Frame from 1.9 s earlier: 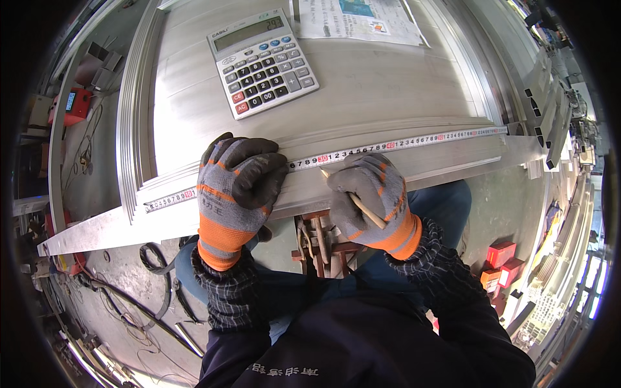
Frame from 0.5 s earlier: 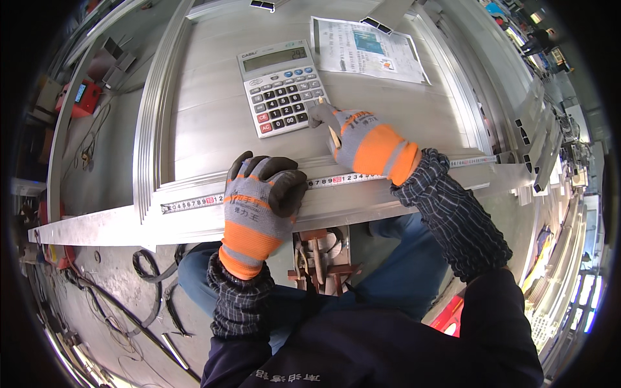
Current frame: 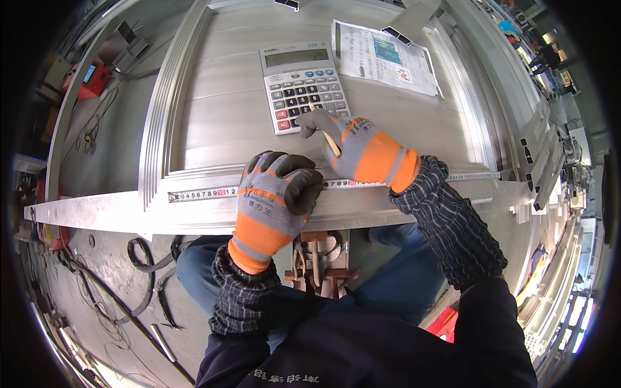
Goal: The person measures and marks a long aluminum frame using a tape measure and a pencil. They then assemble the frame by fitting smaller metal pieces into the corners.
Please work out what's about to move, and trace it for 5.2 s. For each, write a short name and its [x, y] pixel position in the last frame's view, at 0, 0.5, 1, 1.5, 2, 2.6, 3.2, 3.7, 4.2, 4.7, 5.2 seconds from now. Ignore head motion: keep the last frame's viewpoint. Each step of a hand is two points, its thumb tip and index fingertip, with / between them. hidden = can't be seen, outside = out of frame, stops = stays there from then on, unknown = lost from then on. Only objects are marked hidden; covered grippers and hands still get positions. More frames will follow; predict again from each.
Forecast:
wooden pencil: [325, 131] [330, 101] [353, 101] [358, 123] [370, 132] [410, 146] [425, 183] stops
red tape measure: [357, 183] [369, 182] [374, 181] stops
left hand: [311, 188]/[315, 180] [313, 188]/[314, 180] [312, 187]/[314, 180] [311, 189]/[314, 180] [308, 186]/[312, 178] [311, 187]/[313, 179] [310, 186]/[310, 178] [312, 182]/[315, 172] [331, 183]/[331, 169] [332, 184]/[332, 174] [327, 182]/[330, 172]
right hand: [324, 146]/[307, 117] [323, 118]/[319, 92] [341, 113]/[333, 92] [358, 134]/[358, 106] [367, 144]/[356, 125] [394, 146]/[390, 124] [407, 180]/[415, 166] [408, 177]/[413, 160] stops

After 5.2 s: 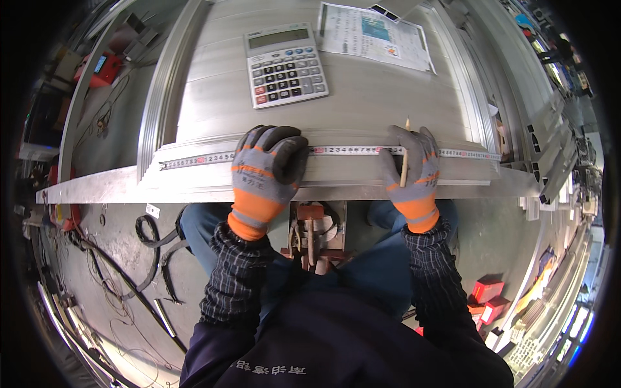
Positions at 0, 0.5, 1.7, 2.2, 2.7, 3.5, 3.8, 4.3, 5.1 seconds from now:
wooden pencil: [406, 155] [428, 187] [405, 186] [405, 187] [412, 187] [333, 107] [327, 101] [326, 90] [298, 95]
left hand: [299, 152]/[301, 142] [294, 156]/[298, 144] [290, 159]/[295, 144] [289, 160]/[295, 144] [289, 159]/[296, 144] [300, 156]/[303, 145] [302, 157]/[305, 146] stops
right hand: [386, 151]/[394, 132] [415, 180]/[420, 167] [388, 183]/[396, 173] [386, 186]/[396, 175] [396, 178]/[403, 170] [334, 120]/[325, 99] [329, 117]/[317, 94] [320, 107]/[311, 76] [302, 109]/[292, 87]

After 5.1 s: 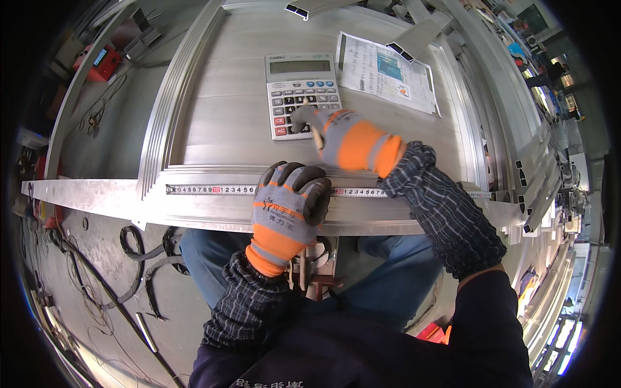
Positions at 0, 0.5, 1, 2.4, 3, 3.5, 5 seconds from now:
wooden pencil: [314, 128] [353, 136] [468, 187] [448, 221] [447, 221] [449, 221] [411, 176]
red tape measure: [365, 192] [368, 193] [364, 193] [355, 191] [349, 192] [349, 192] [356, 191]
left hand: [323, 194]/[325, 185] [323, 194]/[326, 185] [318, 192]/[323, 182] [289, 195]/[301, 179] [286, 194]/[297, 180] [286, 194]/[297, 180] [307, 193]/[314, 181]
right hand: [318, 144]/[309, 119] [351, 153]/[346, 123] [460, 177]/[451, 160] [435, 219]/[445, 210] [435, 219]/[444, 212] [434, 219]/[446, 213] [396, 194]/[393, 166]

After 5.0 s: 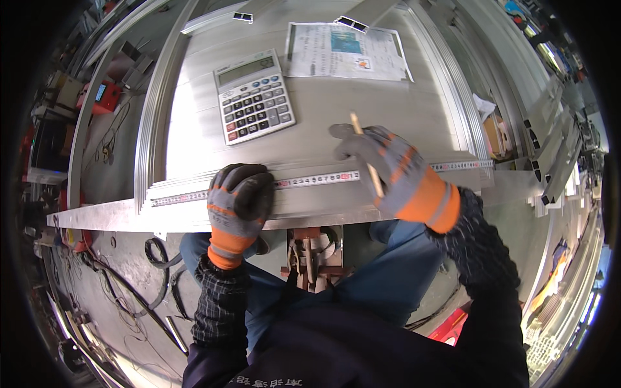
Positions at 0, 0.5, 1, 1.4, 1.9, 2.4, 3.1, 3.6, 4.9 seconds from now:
wooden pencil: [367, 155] [299, 131] [270, 133] [284, 128] [324, 122] [422, 129] [483, 180] [473, 179] [468, 178]
red tape measure: [314, 180] [317, 181] [311, 181] [312, 181] [313, 181] [317, 181] [325, 178] [324, 180] [391, 171]
left hand: [263, 189]/[266, 177] [273, 190]/[273, 180] [276, 190]/[274, 182] [278, 190]/[276, 182] [275, 189]/[273, 181] [273, 188]/[273, 180] [263, 191]/[266, 178] [262, 191]/[265, 179] [384, 176]/[384, 166]
right hand: [354, 178]/[341, 148] [305, 146]/[292, 126] [275, 146]/[260, 129] [288, 141]/[272, 124] [324, 143]/[312, 113] [404, 128]/[394, 113] [469, 174]/[474, 159] [458, 173]/[464, 160] [451, 176]/[460, 161]

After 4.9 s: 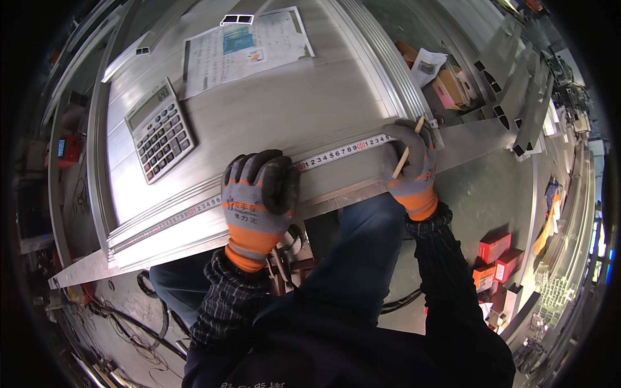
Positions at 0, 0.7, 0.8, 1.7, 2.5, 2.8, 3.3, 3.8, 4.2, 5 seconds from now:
wooden pencil: [408, 149] [409, 153] [417, 152] [416, 178] [412, 177] [412, 176] [412, 176] [481, 158] [445, 129] [467, 138]
red tape measure: [303, 166] [305, 171] [305, 170] [307, 171] [305, 172] [306, 172] [305, 172] [304, 171] [305, 168] [329, 158]
left hand: [292, 175]/[288, 164] [290, 180]/[291, 167] [290, 180]/[290, 167] [285, 181]/[289, 168] [282, 181]/[287, 167] [284, 181]/[288, 168] [284, 181]/[288, 168] [282, 182]/[285, 169] [280, 180]/[282, 166] [246, 184]/[247, 173]
right hand: [386, 150]/[392, 131] [390, 151]/[393, 134] [397, 150]/[400, 134] [402, 175]/[409, 175] [394, 174]/[402, 167] [397, 173]/[403, 167] [394, 174]/[402, 168] [459, 138]/[462, 123] [435, 134]/[435, 108] [447, 141]/[459, 119]

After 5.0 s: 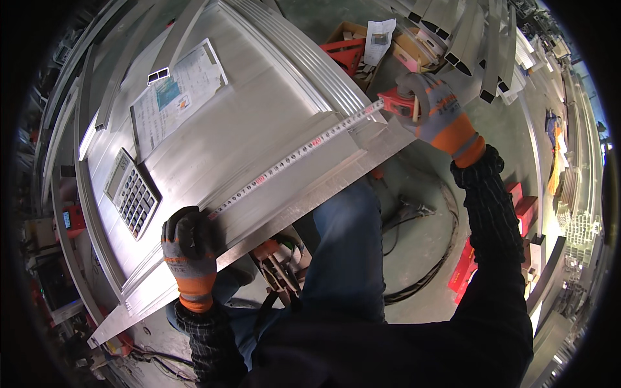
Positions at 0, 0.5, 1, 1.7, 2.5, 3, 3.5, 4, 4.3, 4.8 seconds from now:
wooden pencil: [416, 101] [408, 100] [407, 100] [409, 108] [421, 100] [417, 103] [413, 104] [410, 108] [414, 107] [428, 95]
red tape measure: [260, 180] [253, 186] [255, 185] [255, 187] [235, 205] [229, 209] [257, 186] [255, 187] [260, 182] [245, 194]
left hand: [202, 225]/[198, 215] [197, 229]/[195, 221] [200, 230]/[196, 220] [204, 227]/[200, 221] [213, 223]/[206, 219] [210, 224]/[205, 220] [204, 227]/[198, 219] [202, 228]/[196, 221] [203, 224]/[198, 216] [217, 224]/[212, 214]
right hand: [395, 113]/[398, 84] [399, 125]/[396, 82] [395, 115]/[393, 88] [399, 120]/[401, 88] [405, 113]/[407, 90] [400, 116]/[403, 93] [399, 129]/[401, 95] [398, 127]/[398, 92] [401, 126]/[400, 91] [415, 103]/[405, 79]

